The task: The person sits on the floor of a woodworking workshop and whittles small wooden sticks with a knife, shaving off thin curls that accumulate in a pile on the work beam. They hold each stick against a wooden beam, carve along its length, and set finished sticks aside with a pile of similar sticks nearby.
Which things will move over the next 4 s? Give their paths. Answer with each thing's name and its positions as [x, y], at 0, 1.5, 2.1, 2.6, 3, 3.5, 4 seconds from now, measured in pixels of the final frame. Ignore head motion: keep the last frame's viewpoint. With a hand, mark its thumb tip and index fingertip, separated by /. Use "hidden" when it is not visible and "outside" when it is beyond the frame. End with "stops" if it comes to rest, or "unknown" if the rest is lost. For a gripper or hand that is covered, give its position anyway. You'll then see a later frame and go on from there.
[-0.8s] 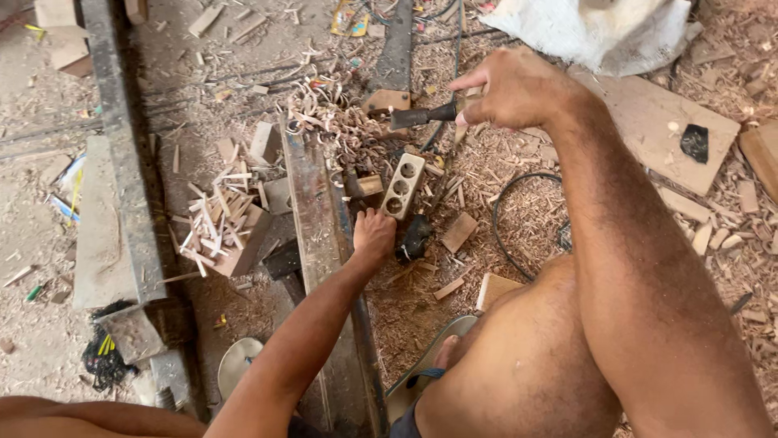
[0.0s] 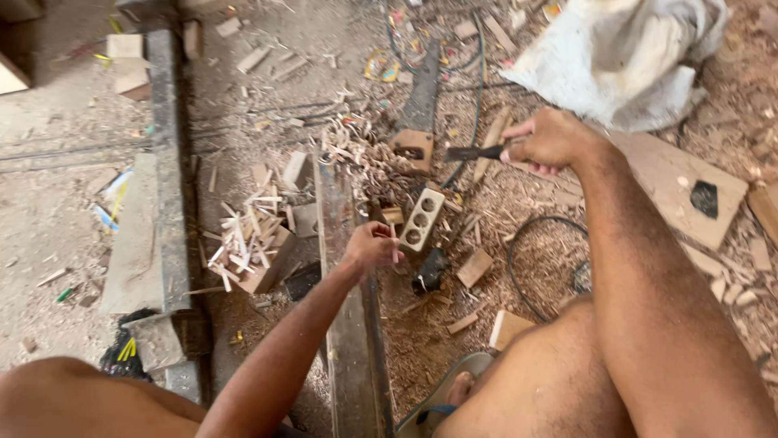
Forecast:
dark metal carving knife: [486, 152] hidden [495, 207] [499, 220] [469, 154] [375, 193] [373, 221]
small wooden stick: [394, 243] [346, 197] [316, 221] [295, 238] [349, 201] [354, 189] [357, 199]
left hand: [399, 238]/[396, 234] [340, 212]/[344, 214] [315, 232]/[315, 225] [304, 234]/[300, 230] [359, 210]/[357, 211] [362, 195]/[362, 199] [357, 204]/[358, 201]
right hand: [511, 160]/[503, 143] [452, 161]/[452, 143] [515, 211]/[507, 197] [530, 228]/[512, 204] [493, 167]/[496, 151] [390, 221]/[397, 202] [381, 248]/[389, 228]

